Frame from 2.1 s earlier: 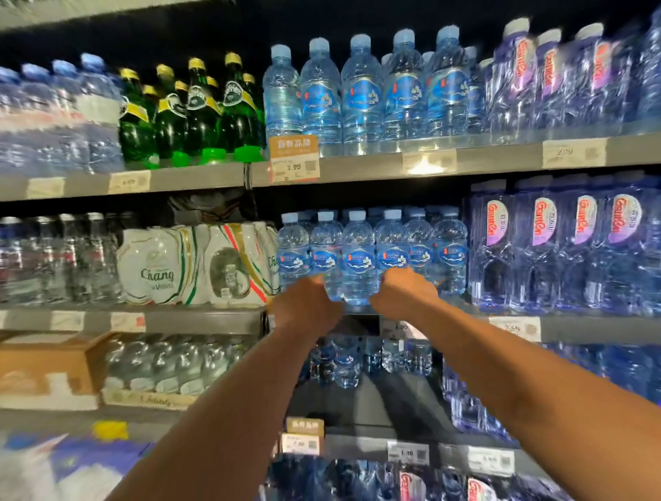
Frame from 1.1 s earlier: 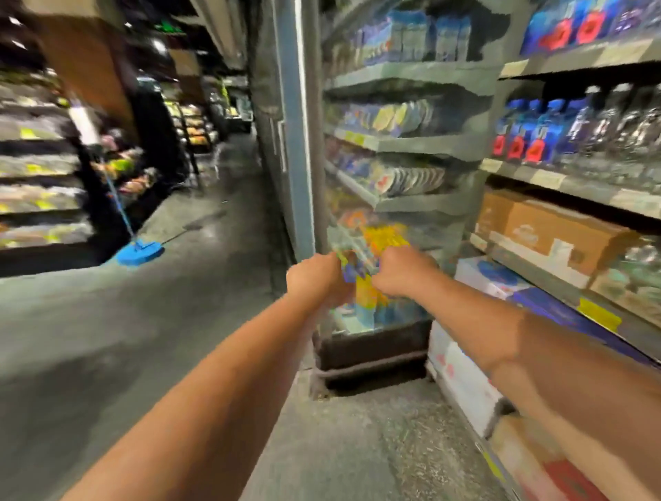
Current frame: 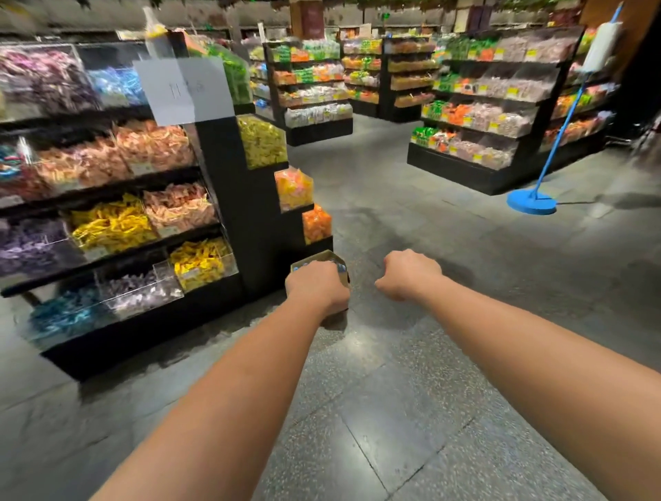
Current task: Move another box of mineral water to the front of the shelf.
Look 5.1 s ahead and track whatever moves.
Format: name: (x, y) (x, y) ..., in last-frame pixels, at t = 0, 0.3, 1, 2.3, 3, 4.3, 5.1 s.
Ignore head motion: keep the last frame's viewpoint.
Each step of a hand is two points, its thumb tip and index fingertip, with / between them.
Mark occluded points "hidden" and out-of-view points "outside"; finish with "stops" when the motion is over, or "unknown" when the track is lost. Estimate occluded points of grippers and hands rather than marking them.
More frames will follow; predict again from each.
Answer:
open brown cardboard box of water bottles: (325, 283) (325, 283) (325, 283) (321, 280) (322, 285) (286, 295) (221, 413)
left hand: (343, 284)/(334, 282) (327, 252)/(320, 252) (313, 212)/(310, 214) (293, 276)/(290, 281) (290, 284)/(291, 285) (270, 316)/(270, 324) (235, 453)/(243, 467)
right hand: (386, 279)/(388, 277) (356, 247)/(361, 245) (333, 211)/(336, 210) (338, 261)/(344, 262) (345, 265)/(349, 266) (292, 265)/(297, 263) (190, 367)/(191, 365)

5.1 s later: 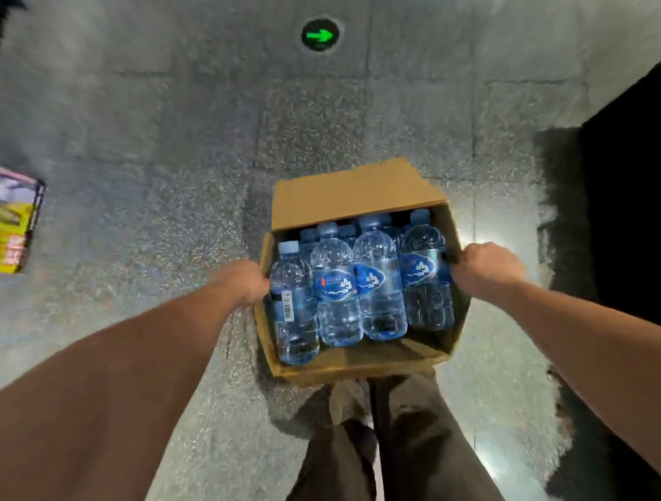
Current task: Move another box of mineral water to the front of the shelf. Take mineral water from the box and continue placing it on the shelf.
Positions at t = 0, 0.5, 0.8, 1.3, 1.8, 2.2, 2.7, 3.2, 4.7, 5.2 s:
open brown cardboard box of water bottles: (359, 281) (224, 196) (152, 167) (45, 110) outside outside outside outside outside outside
small blue-label water bottle: (336, 286) (336, 286) (336, 286) (336, 286) (336, 286) (336, 286) (336, 286) (336, 286) outside outside
small blue-label water bottle: (378, 279) (378, 279) (378, 279) (378, 279) (378, 279) (378, 279) (378, 279) (378, 279) outside outside
left hand: (269, 277)/(254, 280) (154, 239)/(147, 255) (85, 220)/(82, 234) (6, 188)/(8, 197) outside outside outside outside outside outside
right hand: (460, 262)/(469, 264) (296, 135)/(306, 136) (211, 99)/(221, 100) (75, 43)/(90, 47) outside outside outside outside outside outside

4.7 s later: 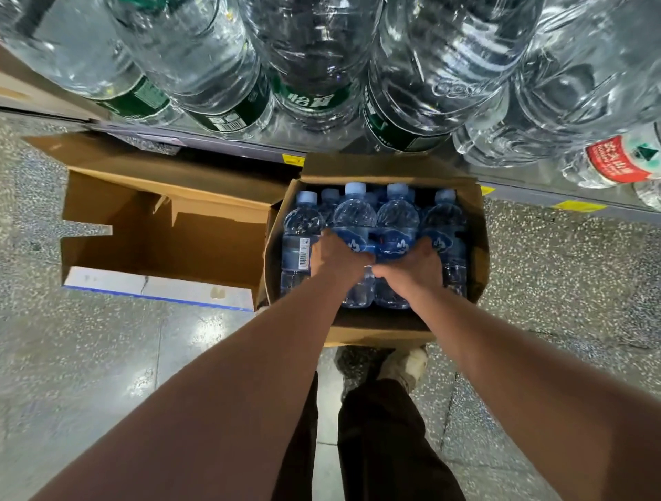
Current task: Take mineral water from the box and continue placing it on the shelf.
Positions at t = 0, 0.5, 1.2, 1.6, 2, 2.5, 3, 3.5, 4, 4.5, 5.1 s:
small blue-label water bottle: (354, 244) (345, 254) hidden hidden hidden hidden hidden hidden hidden hidden hidden
small blue-label water bottle: (396, 245) (407, 255) hidden hidden hidden hidden hidden hidden hidden hidden hidden
left hand: (375, 254)/(342, 238) (378, 264)/(328, 237) unknown
right hand: (370, 266)/(409, 245) (374, 286)/(417, 249) unknown

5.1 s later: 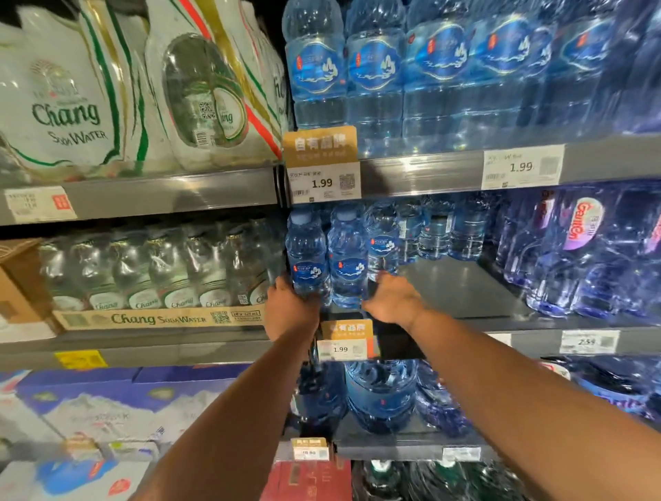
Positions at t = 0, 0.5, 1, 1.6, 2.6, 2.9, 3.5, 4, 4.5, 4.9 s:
left hand: (317, 289)/(293, 277) (388, 340)/(372, 329) (574, 478)/(541, 450) outside outside outside outside outside outside outside
right hand: (365, 300)/(376, 290) (466, 340)/(465, 322) outside/(655, 446) outside outside outside outside outside outside outside

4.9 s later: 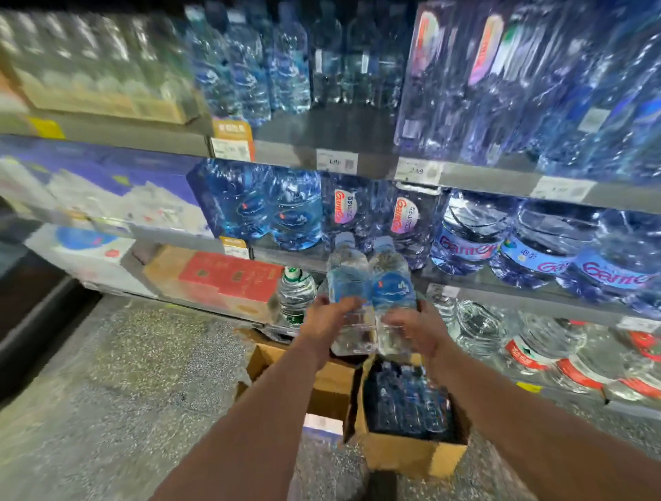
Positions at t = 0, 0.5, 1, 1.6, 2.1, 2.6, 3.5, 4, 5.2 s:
small blue-label water bottle: (350, 292) (201, 262) (110, 210) (218, 143) (283, 89) (317, 92) (324, 81) (325, 79) (327, 85)
small blue-label water bottle: (391, 294) (268, 253) (185, 207) (274, 147) (331, 93) (351, 92) (361, 83) stops
left hand: (364, 300)/(351, 301) (213, 283)/(234, 264) (118, 222)/(144, 210) (237, 151)/(222, 133) (303, 98)/(286, 73) (328, 98)/(311, 80) (331, 107)/(310, 99) (331, 109)/(308, 105) (267, 201)/(268, 196)
right hand: (380, 322)/(388, 306) (238, 285)/(265, 262) (147, 246)/(183, 223) (239, 159)/(272, 148) (304, 110)/(333, 98) (327, 112)/(347, 94) (342, 115)/(361, 113) (341, 115)/(358, 118) (316, 216)/(333, 207)

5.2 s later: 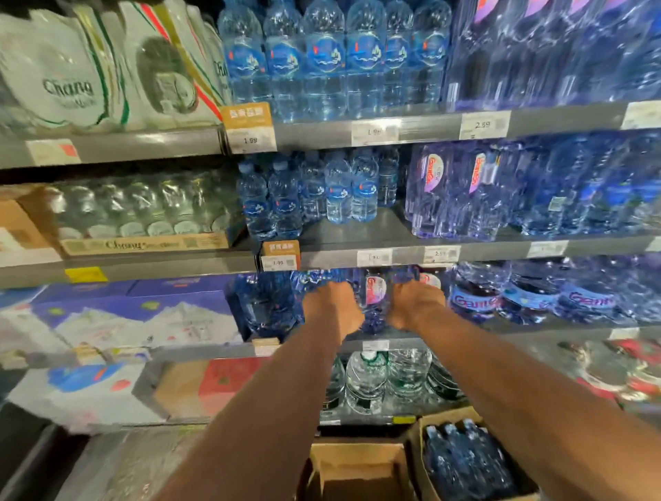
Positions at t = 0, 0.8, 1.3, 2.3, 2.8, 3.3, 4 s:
small blue-label water bottle: (467, 460) (467, 460) (467, 460) (464, 450) (465, 451) (465, 455) (449, 440)
small blue-label water bottle: (487, 455) (487, 455) (487, 455) (482, 444) (482, 444) (489, 450) (482, 441)
left hand: (349, 305)/(342, 300) (485, 363)/(475, 360) (480, 440)/(471, 439) (480, 459)/(462, 466) (477, 453)/(463, 464) (474, 455)/(462, 466) (457, 444)/(446, 447)
right hand: (392, 309)/(397, 297) (515, 367)/(511, 363) (511, 441)/(510, 440) (484, 464)/(498, 458) (479, 456)/(490, 453) (488, 472)/(491, 470) (474, 466)/(474, 452)

